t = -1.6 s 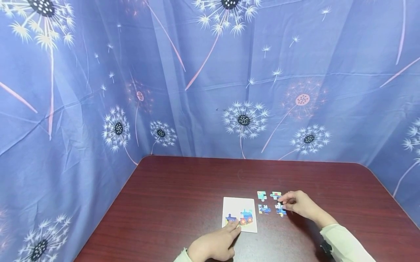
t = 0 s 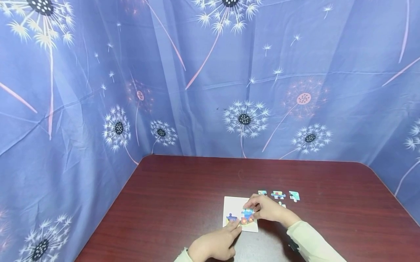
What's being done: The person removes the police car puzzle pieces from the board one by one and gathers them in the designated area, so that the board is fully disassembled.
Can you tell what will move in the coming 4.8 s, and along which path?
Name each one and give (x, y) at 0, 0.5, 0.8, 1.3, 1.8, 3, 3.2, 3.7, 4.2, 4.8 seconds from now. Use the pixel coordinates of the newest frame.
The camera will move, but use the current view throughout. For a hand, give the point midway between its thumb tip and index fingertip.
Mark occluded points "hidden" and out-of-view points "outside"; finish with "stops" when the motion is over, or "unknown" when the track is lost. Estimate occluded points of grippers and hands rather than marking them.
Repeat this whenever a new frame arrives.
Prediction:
blue edge puzzle piece: (247, 213) (248, 213) (247, 213) (247, 213) (247, 213) (258, 197) (268, 195) (294, 202) (299, 210) (299, 210)
right hand: (249, 213) (250, 214) (251, 211) (251, 209) (251, 209) (261, 193) (273, 192) (297, 198) (302, 205) (301, 206)

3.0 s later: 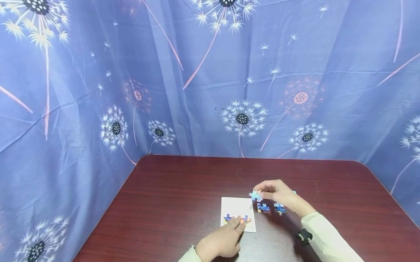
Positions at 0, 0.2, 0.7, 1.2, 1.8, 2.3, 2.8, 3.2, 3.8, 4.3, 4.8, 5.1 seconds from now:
blue edge puzzle piece: (256, 196) (266, 194) (291, 201) (297, 209) stops
blue and yellow corner puzzle piece: (228, 218) (228, 218) (228, 218) (228, 218) (228, 218) (228, 218) (228, 218) (228, 218) (228, 220) (229, 220) (228, 218) (235, 208)
left hand: (244, 235) (244, 235) (244, 236) (244, 236) (244, 237) (246, 242) (248, 245) stops
right hand: (259, 192) (271, 191) (294, 197) (299, 204) (299, 205) (287, 198) (260, 198) (245, 203) (232, 214) (232, 215) (232, 212) (238, 204)

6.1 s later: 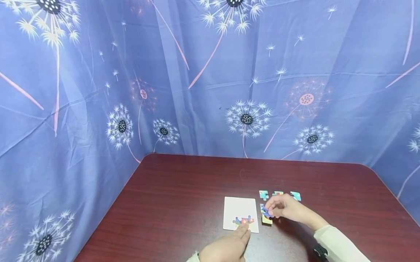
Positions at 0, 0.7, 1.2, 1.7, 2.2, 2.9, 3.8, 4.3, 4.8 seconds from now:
blue, red and yellow edge puzzle piece: (240, 221) (240, 221) (240, 221) (240, 221) (240, 221) (240, 221) (240, 221) (251, 214) (275, 214)
left hand: (249, 246) (249, 246) (250, 245) (257, 247) (261, 246) stops
right hand: (270, 211) (271, 217) (271, 217) (259, 209) (240, 209) (241, 220) (241, 218) (253, 209) (277, 209)

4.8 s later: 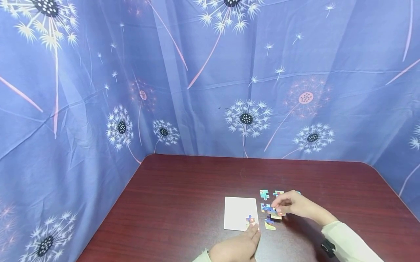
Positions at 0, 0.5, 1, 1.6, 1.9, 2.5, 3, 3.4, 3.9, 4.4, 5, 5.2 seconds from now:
blue, red and yellow edge puzzle piece: (276, 213) (287, 223) (286, 224) (287, 225) stops
orange and yellow corner puzzle piece: (251, 220) (251, 220) (251, 220) (251, 220) (251, 220) (251, 220) (251, 220) (252, 221) (252, 220) (252, 221) (258, 219) (266, 215)
right hand: (277, 209) (290, 219) (288, 220) (288, 220) (288, 219) (276, 213) (257, 213) (251, 219) (253, 222) (254, 222) (260, 214) (268, 211)

